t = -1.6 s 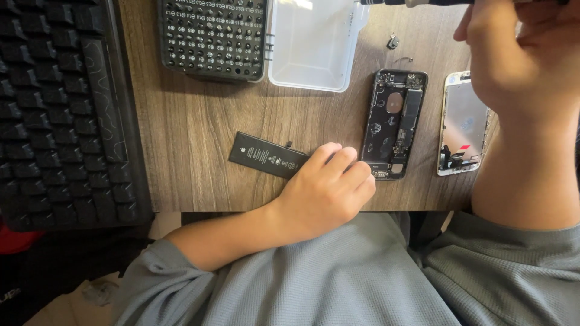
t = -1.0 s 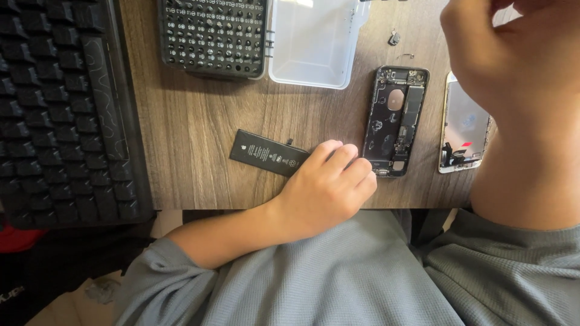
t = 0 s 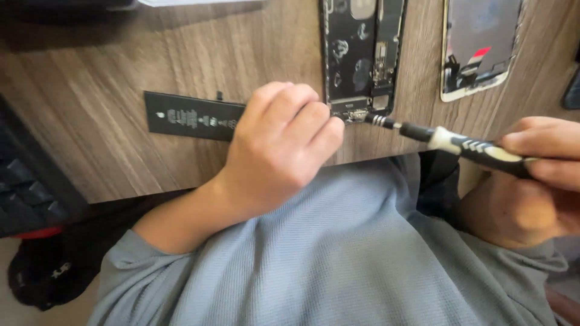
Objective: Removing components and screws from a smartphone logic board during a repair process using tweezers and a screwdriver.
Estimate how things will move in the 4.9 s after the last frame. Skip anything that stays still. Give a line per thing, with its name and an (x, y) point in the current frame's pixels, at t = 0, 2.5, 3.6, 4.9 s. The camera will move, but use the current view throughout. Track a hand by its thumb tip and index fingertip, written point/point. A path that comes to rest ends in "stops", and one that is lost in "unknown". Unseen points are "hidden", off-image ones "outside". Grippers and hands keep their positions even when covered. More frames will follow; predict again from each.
black and white precision screwdriver: (458, 145) (452, 173) (453, 181) (447, 179)
left hand: (330, 110)/(327, 129) (335, 111)/(336, 123) (343, 127)/(337, 137) (340, 123)/(338, 136)
right hand: (541, 223)/(543, 175) (552, 220)/(535, 219) (550, 223)/(510, 186) (545, 224)/(510, 217)

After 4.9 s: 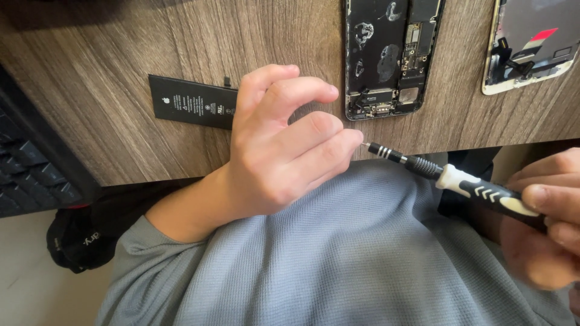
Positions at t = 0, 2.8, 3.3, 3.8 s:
black and white precision screwdriver: (467, 184) (492, 128) (495, 123) (494, 122)
left hand: (353, 126)/(351, 139) (348, 112)/(349, 120) (349, 107)/(360, 126) (351, 107)/(347, 128)
right hand: (574, 241)/(535, 229) (574, 171)/(575, 179) (576, 172)/outside (572, 171)/(563, 177)

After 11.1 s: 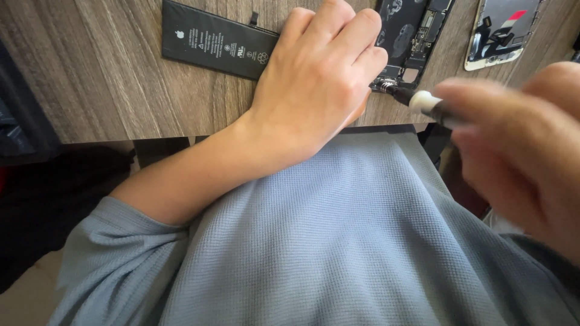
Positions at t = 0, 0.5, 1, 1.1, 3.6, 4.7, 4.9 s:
black and white precision screwdriver: hidden hidden (449, 103) (437, 105) (447, 100) hidden hidden

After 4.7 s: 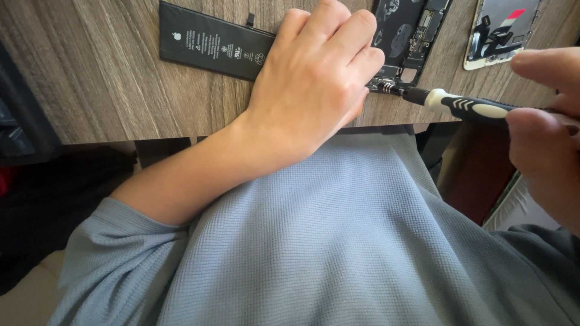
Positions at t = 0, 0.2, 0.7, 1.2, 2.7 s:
left hand: (345, 57)/(355, 68) (349, 54)/(357, 69) (354, 69)/(359, 67) (360, 78)/(364, 66) (364, 46)/(356, 57)

